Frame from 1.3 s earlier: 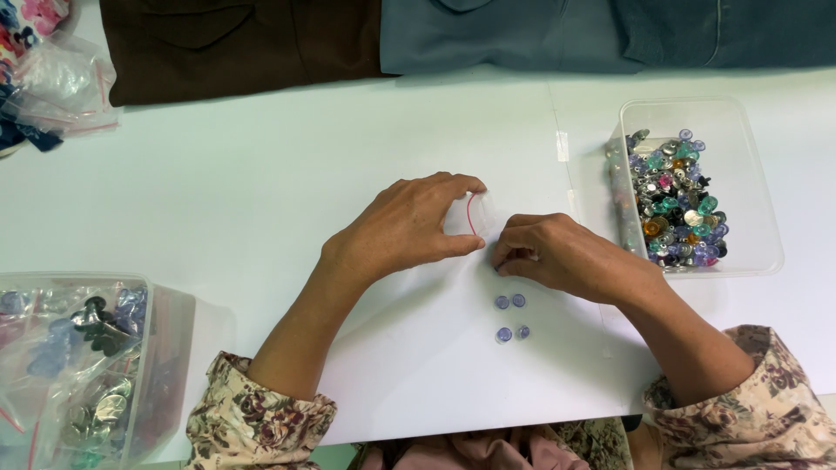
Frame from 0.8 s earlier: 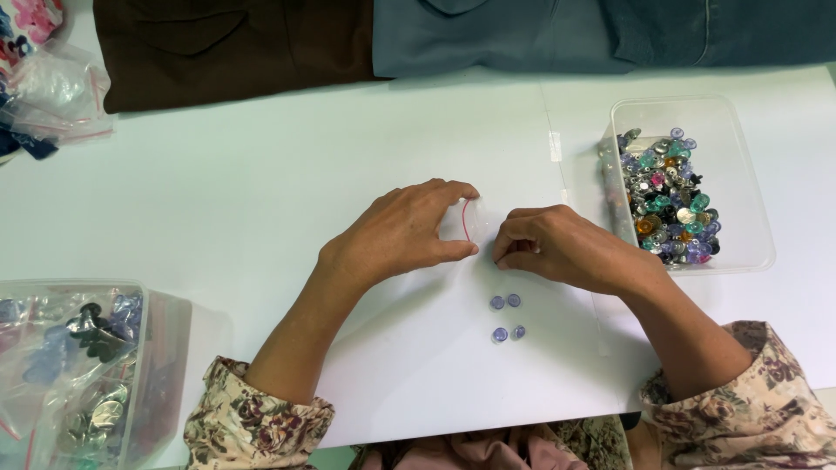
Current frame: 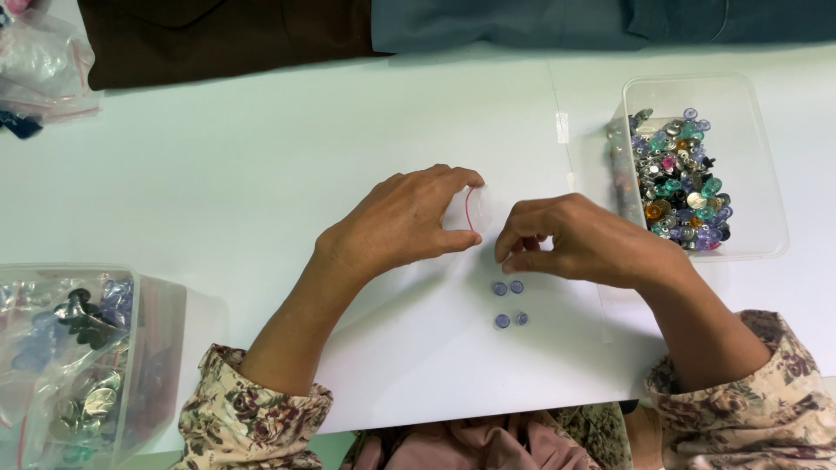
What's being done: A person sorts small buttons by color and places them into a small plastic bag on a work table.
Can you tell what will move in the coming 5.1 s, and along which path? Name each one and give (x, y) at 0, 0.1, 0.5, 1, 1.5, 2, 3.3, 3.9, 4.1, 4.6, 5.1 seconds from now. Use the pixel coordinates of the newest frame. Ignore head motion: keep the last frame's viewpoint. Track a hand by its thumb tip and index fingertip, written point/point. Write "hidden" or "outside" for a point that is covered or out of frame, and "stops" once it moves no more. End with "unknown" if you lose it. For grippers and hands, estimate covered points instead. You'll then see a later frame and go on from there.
translucent purple button: (499, 289) (499, 289) (498, 290) (498, 265) hidden hidden hidden hidden hidden hidden hidden
translucent purple button: (520, 317) (520, 317) (520, 317) (520, 317) (520, 317) (520, 317) (520, 317) (511, 283) (507, 271) (499, 240) hidden
right hand: (510, 273)/(500, 263) (511, 285)/(500, 274) (509, 300)/(498, 289) (509, 276)/(498, 263) (507, 228)/(499, 214) (527, 298)/(513, 288) (510, 235)/(497, 218) (526, 325)/(521, 315) (525, 325)/(522, 319) (505, 250)/(499, 232) (513, 318)/(505, 306)

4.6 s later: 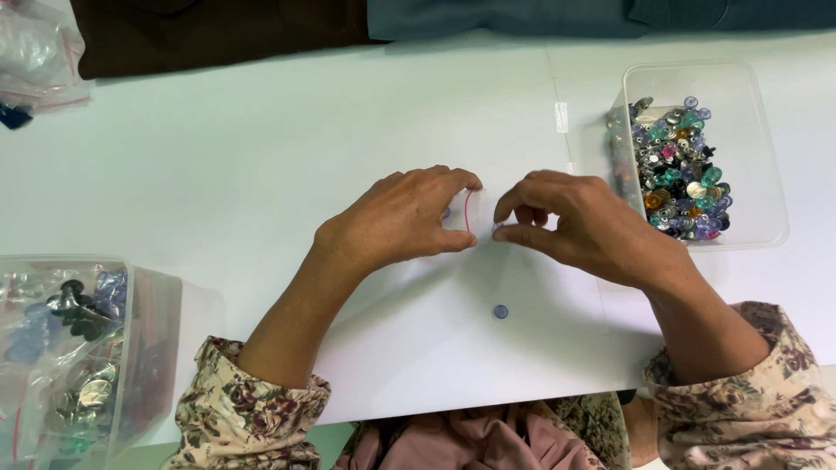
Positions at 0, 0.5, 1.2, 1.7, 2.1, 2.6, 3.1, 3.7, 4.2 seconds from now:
small clear zip bag with red seal: (464, 211) (461, 203) (456, 198) (468, 199) (479, 191) (503, 165) (509, 167) (518, 156) (513, 168)
translucent purple button: (500, 311) (500, 311) (493, 280) hidden hidden hidden hidden hidden hidden
left hand: (466, 243)/(470, 186) (464, 234)/(469, 175) (458, 234)/(463, 172) (472, 233)/(489, 174) (469, 210)/(501, 160) (480, 219)/(480, 178) (490, 213)/(489, 166) (495, 199)/(481, 195) (486, 174)/(488, 166)
right hand: (503, 239)/(498, 220) (512, 307)/(503, 296) (500, 290)/(494, 280) (519, 183)/(518, 163) (494, 201)/(483, 169) (497, 170)/(501, 165) (491, 174)/(496, 171) (506, 167)/(507, 171) (510, 167)/(512, 175)

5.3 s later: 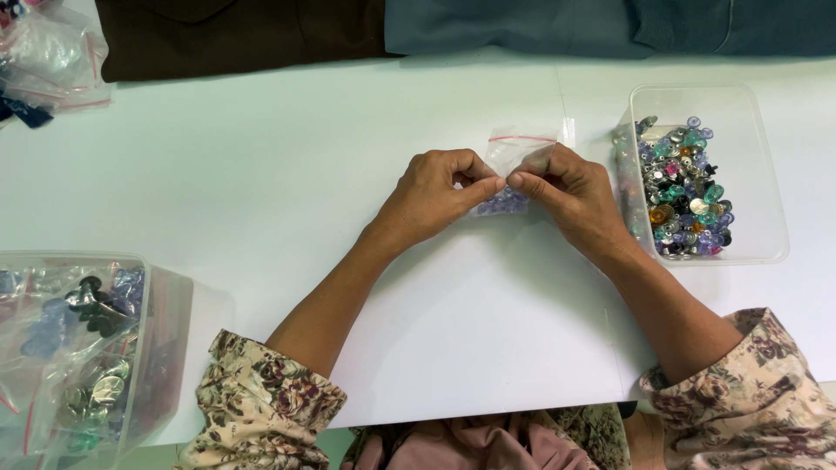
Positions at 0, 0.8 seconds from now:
left hand: (501, 184)/(494, 187) (498, 165)/(489, 161)

